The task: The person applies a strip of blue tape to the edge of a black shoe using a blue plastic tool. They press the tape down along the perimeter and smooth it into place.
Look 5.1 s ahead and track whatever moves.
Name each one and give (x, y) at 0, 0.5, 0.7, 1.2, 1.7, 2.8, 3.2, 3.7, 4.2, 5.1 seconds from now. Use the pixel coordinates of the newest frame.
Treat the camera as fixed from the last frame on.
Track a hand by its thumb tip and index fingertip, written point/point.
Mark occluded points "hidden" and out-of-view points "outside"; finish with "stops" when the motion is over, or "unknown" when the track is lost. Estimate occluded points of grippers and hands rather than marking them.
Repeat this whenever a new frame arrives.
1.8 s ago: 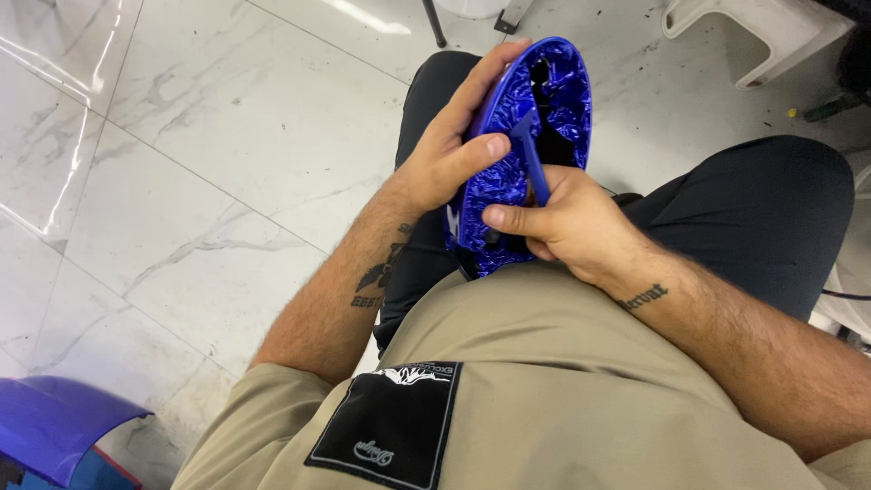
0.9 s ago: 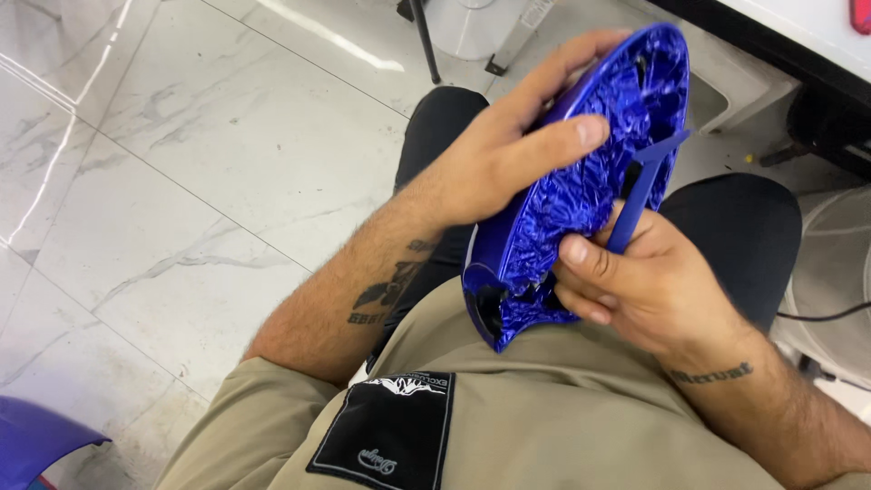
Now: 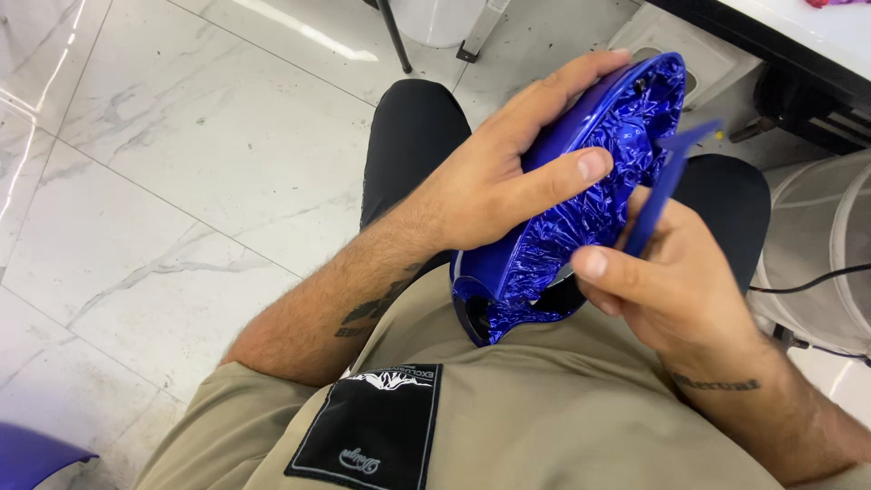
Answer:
blue vinyl-wrapped mirror cover: (572, 195) (580, 202) (575, 202) (564, 209) (564, 198) (566, 204) (555, 199) (555, 195) (555, 200) (571, 201)
blue plastic tucking tool: (640, 234) (649, 226) (643, 224) (623, 219) (606, 239) (623, 248) (624, 257) (617, 256) (613, 255) (641, 245)
left hand: (597, 160)/(620, 58) (595, 169)/(631, 64) (594, 172)/(626, 68) (577, 187)/(607, 86) (558, 172)/(596, 63) (577, 204)/(605, 75) (568, 199)/(584, 72) (575, 201)/(587, 76) (559, 174)/(580, 74) (600, 205)/(602, 76)
right hand: (571, 263)/(579, 240) (573, 246)/(606, 260) (557, 241)/(580, 230) (544, 234)/(573, 249) (547, 250)/(555, 263) (528, 266)/(552, 257) (539, 262)/(556, 264) (535, 249)/(537, 241) (533, 254)/(530, 231) (560, 266)/(563, 234)

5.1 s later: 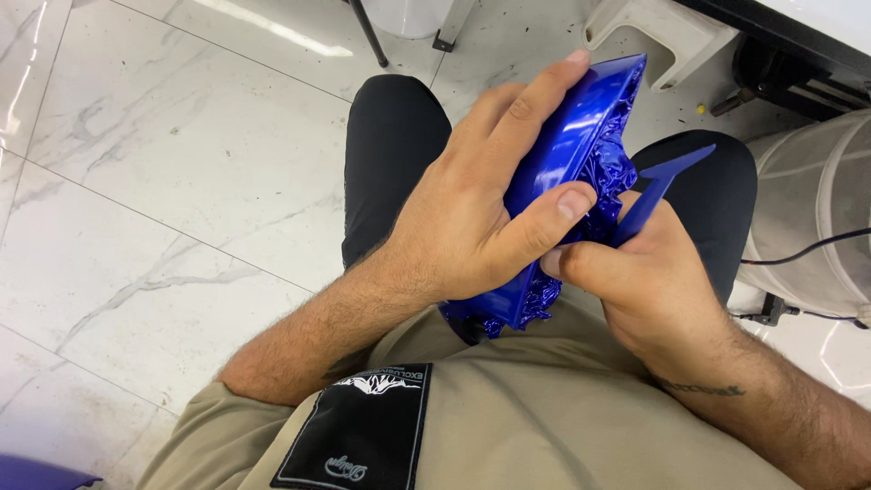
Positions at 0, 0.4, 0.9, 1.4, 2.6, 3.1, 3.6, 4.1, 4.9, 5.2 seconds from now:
blue vinyl-wrapped mirror cover: (551, 191) (560, 190) (500, 176) (477, 181) (461, 183) (465, 185) (483, 181) (488, 175) (481, 178) (470, 173)
blue plastic tucking tool: (626, 229) (606, 221) (636, 222) (620, 296) (589, 333) (585, 328) (615, 305) (576, 317) (611, 334) (637, 293)
left hand: (580, 194)/(574, 59) (574, 195)/(575, 55) (471, 118)/(488, 32) (465, 107)/(461, 34) (457, 134)/(423, 42) (455, 136)/(429, 48) (439, 137)/(434, 47) (446, 134)/(440, 50) (450, 137)/(425, 48) (459, 154)/(413, 39)
right hand: (547, 256)/(548, 224) (532, 257)/(524, 223) (638, 244)/(634, 204) (594, 280)/(563, 247) (533, 274)/(514, 261) (520, 271)/(503, 253) (529, 268)/(515, 256) (512, 258)/(504, 250) (543, 285)/(523, 276) (572, 256)/(525, 227)

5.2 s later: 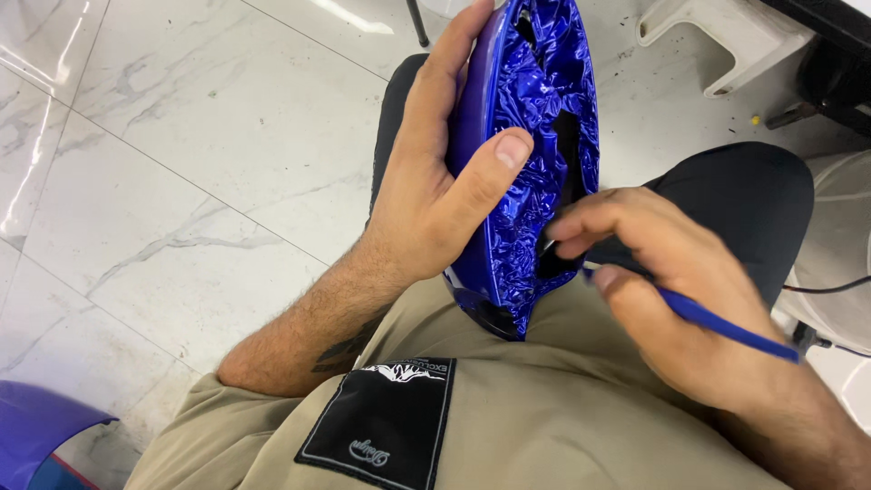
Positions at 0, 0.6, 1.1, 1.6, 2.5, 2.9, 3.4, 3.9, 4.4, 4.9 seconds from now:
blue vinyl-wrapped mirror cover: (525, 161) (550, 163) (545, 165) (565, 167) (574, 174) (575, 170) (571, 173) (572, 176) (580, 172) (572, 173)
blue plastic tucking tool: (687, 310) (606, 257) (598, 259) (601, 259) (607, 272) (619, 268) (621, 276) (604, 263) (600, 263) (587, 275)
left hand: (519, 139)/(483, 8) (549, 160)/(521, 19) (535, 174)/(511, 31) (558, 187)/(543, 31) (567, 190)/(561, 42) (578, 191)/(565, 44) (570, 206)/(554, 52) (572, 209)/(554, 59) (561, 190)/(558, 40) (570, 167)/(563, 42)
right hand: (618, 262)/(571, 225) (527, 270)/(523, 269) (526, 271)/(534, 277) (530, 291)/(550, 302) (537, 312)/(529, 299) (538, 296)/(518, 276) (546, 304)/(535, 296) (532, 290)/(521, 275) (526, 290)/(554, 297) (513, 305)/(535, 287)

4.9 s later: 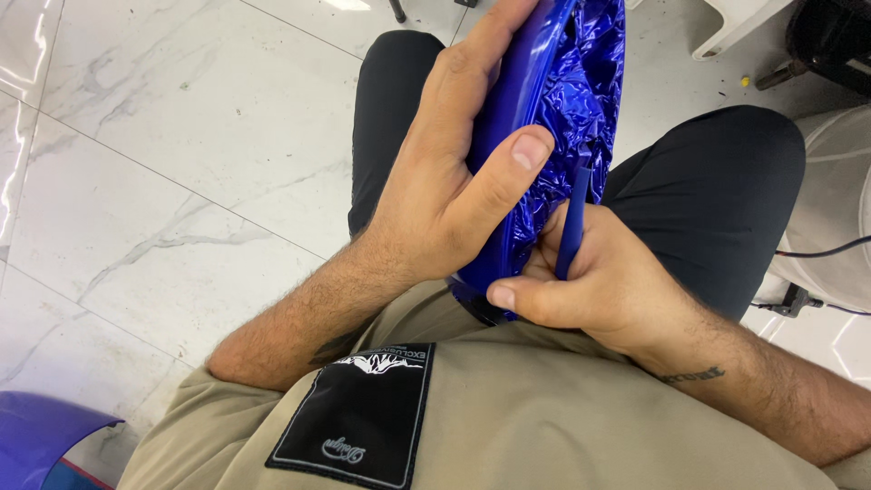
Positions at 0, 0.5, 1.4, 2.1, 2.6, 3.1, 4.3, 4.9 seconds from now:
blue vinyl-wrapped mirror cover: (540, 144) (541, 145) (530, 147) (521, 147) (530, 151) (534, 149) (516, 155) (534, 153)
blue plastic tucking tool: (568, 252) (575, 227) (601, 241) (576, 235) (588, 227) (589, 230) (591, 246) (575, 255)
left hand: (537, 137)/outside (521, 123)/outside (504, 113)/outside (504, 88)/outside (523, 115)/outside (524, 129)/outside (505, 148)/(481, 10) (528, 163)/(517, 7)
right hand: (493, 288)/(514, 269) (495, 250)/(497, 233) (527, 282)/(510, 275) (504, 269)/(503, 267) (523, 263)/(543, 267) (522, 258)/(547, 263) (507, 278)/(522, 281) (501, 293)/(533, 285)

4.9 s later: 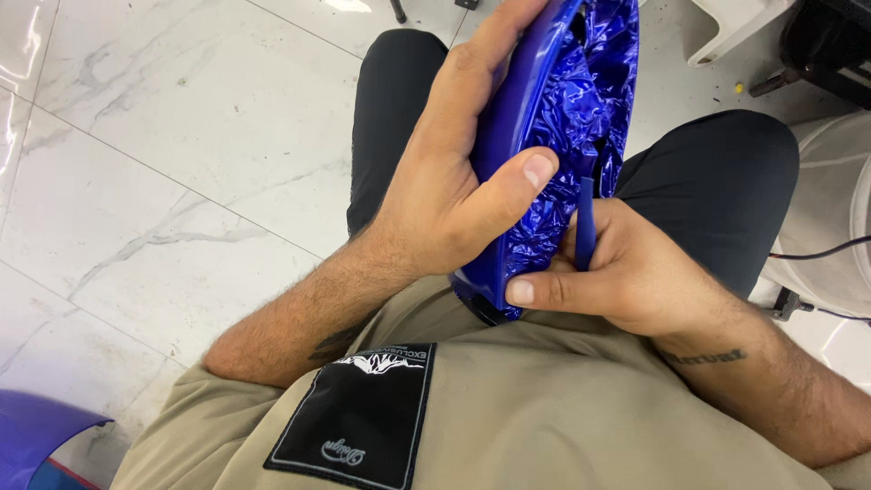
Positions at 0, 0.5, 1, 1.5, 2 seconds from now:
blue plastic tucking tool: (584, 250) (581, 235) (591, 240) (595, 213) (572, 208)
left hand: (546, 156)/(536, 2) (540, 162)/(537, 5) (538, 131)/outside (520, 92)/outside (534, 102)/outside
right hand: (509, 288)/(541, 280) (508, 275)/(503, 267) (520, 276)/(501, 254) (518, 243)/(503, 212) (513, 252)/(537, 214)

